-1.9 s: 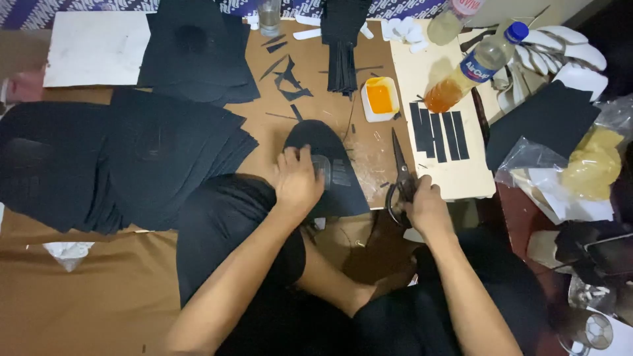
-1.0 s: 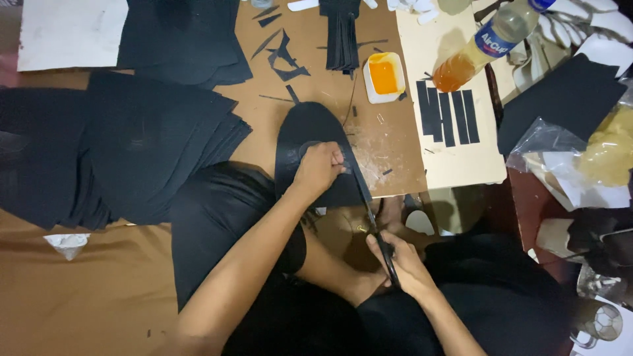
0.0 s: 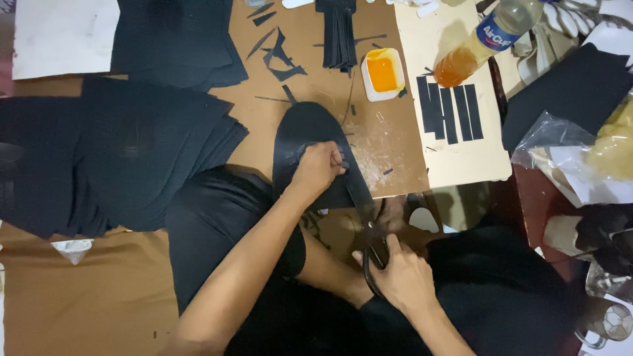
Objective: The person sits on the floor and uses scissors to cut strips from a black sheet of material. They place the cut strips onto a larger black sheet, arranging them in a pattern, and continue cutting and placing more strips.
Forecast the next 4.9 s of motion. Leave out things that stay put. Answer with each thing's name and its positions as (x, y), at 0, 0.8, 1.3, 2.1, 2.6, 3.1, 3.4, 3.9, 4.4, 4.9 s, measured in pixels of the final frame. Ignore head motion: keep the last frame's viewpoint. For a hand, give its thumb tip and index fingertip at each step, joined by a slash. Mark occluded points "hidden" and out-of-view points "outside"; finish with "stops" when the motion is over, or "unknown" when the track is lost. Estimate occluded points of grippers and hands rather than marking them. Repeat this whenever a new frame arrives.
black scissors: (370, 227) (362, 230) (361, 230) (384, 212) (360, 224) (355, 216) (353, 217) (359, 223) (393, 178) (365, 149)
left hand: (335, 165)/(337, 166) (339, 167)/(338, 165) (339, 167)/(340, 166) (344, 170)/(336, 161) (337, 162)/(331, 159) (336, 161)/(331, 158) (337, 162)/(332, 159) (337, 163)/(332, 159) (361, 191)/(344, 164) (388, 292)/(382, 282)
right hand: (358, 256)/(386, 249) (357, 241)/(366, 254) (357, 243)/(358, 247) (382, 214)/(388, 229) (365, 230)/(367, 237) (358, 234)/(369, 246) (356, 233)/(363, 243) (365, 238)/(363, 237) (402, 191)/(424, 184) (353, 169)/(351, 156)

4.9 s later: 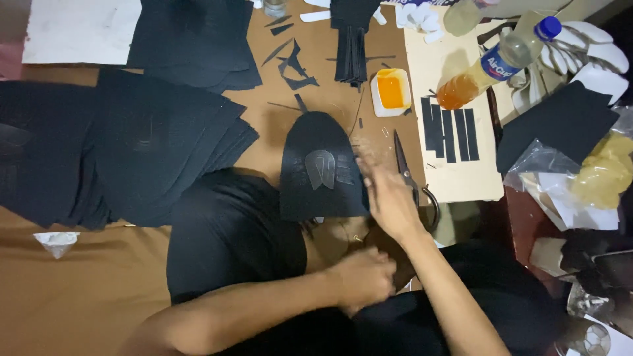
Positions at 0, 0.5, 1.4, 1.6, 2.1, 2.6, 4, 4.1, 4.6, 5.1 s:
rounded black fabric panel with emblem: (320, 167) (322, 167) (323, 164) (322, 165) (322, 166) (320, 167) (324, 164) (323, 165) (337, 168) (326, 163)
left hand: (386, 302)/(380, 291) (358, 240)/(362, 226) (326, 190)/(334, 158) (331, 190)/(340, 155) (337, 189)/(340, 156) (350, 206)/(349, 170) (311, 158)/(279, 135) (312, 156)/(280, 137) (314, 160)/(300, 145) (311, 161)/(290, 143)
right hand: (360, 179)/(359, 167) (391, 172)/(395, 168) (374, 168)/(387, 165) (356, 155)/(371, 166) (348, 174)/(367, 190) (351, 187)/(369, 187) (313, 202)/(338, 160) (316, 201)/(340, 162) (322, 97)/(327, 79) (296, 99)/(300, 90)

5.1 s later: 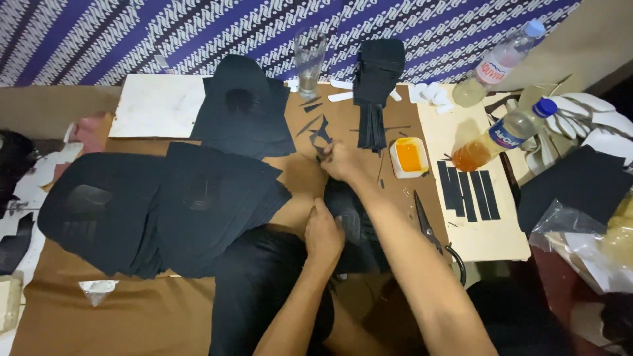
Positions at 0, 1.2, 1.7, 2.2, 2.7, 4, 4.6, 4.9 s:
black scissors: (430, 235) (430, 235) (430, 235) (430, 235) (430, 235) (438, 244) (443, 283) (419, 295)
rounded black fabric panel with emblem: (351, 220) (337, 188) stops
narrow black strip: hidden (396, 288) (419, 282) (397, 254) (408, 251) (373, 229) stops
left hand: (338, 217)/(319, 201) (374, 269)/(365, 283) (372, 312)/(378, 311) (392, 311)/(381, 300) (405, 316)/(387, 304) (381, 222)/(378, 216) (375, 219)/(373, 223) (378, 217)/(376, 224)
right hand: (324, 162)/(328, 154) (380, 271)/(378, 241) (408, 260)/(411, 215) (402, 242)/(420, 207) (419, 239)/(443, 202) (424, 272)/(446, 254) (422, 293)/(421, 288) (403, 305)/(404, 307)

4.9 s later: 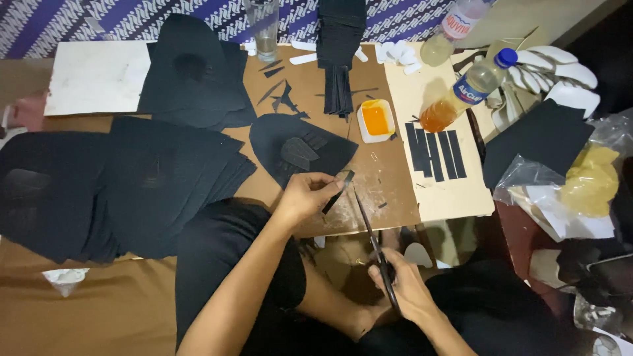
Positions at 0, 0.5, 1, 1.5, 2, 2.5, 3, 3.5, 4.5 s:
black scissors: (379, 253) (394, 201) (385, 192) stops
rounded black fabric panel with emblem: (301, 153) (301, 153) (301, 153) (306, 161) (307, 159) (299, 182) (306, 185) stops
narrow black strip: (338, 193) (340, 202) (358, 200) (382, 204) (383, 206) (361, 193) (354, 208) (338, 194) (334, 191)
left hand: (342, 182)/(341, 190) (346, 189)/(344, 185) (359, 203)/(356, 197) (285, 131)/(279, 118) (301, 131)/(281, 119) (322, 208)/(308, 210) (308, 212)/(287, 196) (315, 226)/(315, 200) (318, 221)/(321, 203)
right hand: (370, 266)/(373, 268) (385, 220)/(407, 217) (376, 200)/(379, 196) (387, 192)/(392, 180) (382, 199)/(382, 199) (363, 196)/(365, 191) (359, 209)/(354, 202) (338, 197)/(336, 191) (336, 191)/(334, 186)

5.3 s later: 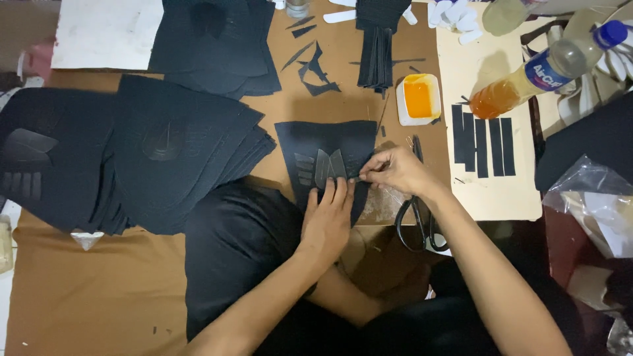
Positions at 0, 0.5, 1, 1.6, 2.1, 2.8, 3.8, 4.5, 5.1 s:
black scissors: (419, 200) (419, 200) (419, 200) (432, 215) (365, 259) (351, 250) (361, 255) (433, 191) (436, 184)
narrow black strip: (360, 178) (361, 178) (370, 176) (386, 175) (386, 174) (386, 173) (388, 173) (388, 173) (378, 177)
right hand: (362, 179)/(360, 172) (362, 180)/(361, 171) (379, 174)/(388, 159) (424, 231)/(441, 231) (356, 259)/(357, 273) (345, 245)/(339, 259) (350, 265)/(348, 262) (422, 213)/(447, 217) (377, 186)/(378, 180)

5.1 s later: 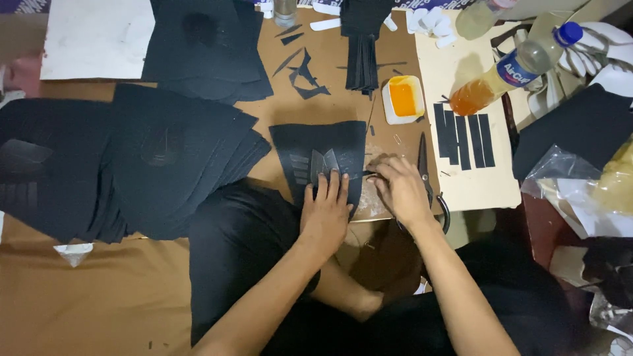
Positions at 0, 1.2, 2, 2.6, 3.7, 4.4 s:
black scissors: (425, 178) (425, 178) (423, 183) (402, 254) (389, 240) (386, 241)
narrow black strip: (371, 173) (369, 172) (385, 170) (380, 170) stops
left hand: (352, 203)/(346, 175) (351, 199)/(346, 166) (367, 182)/(367, 177) (369, 172)/(370, 186) (371, 175)/(372, 186) (366, 178)/(368, 187)
right hand: (371, 182)/(371, 176) (382, 182)/(380, 160) (405, 223)/(437, 214) (398, 273)/(397, 270) (386, 253)/(380, 255) (380, 250)/(382, 262)

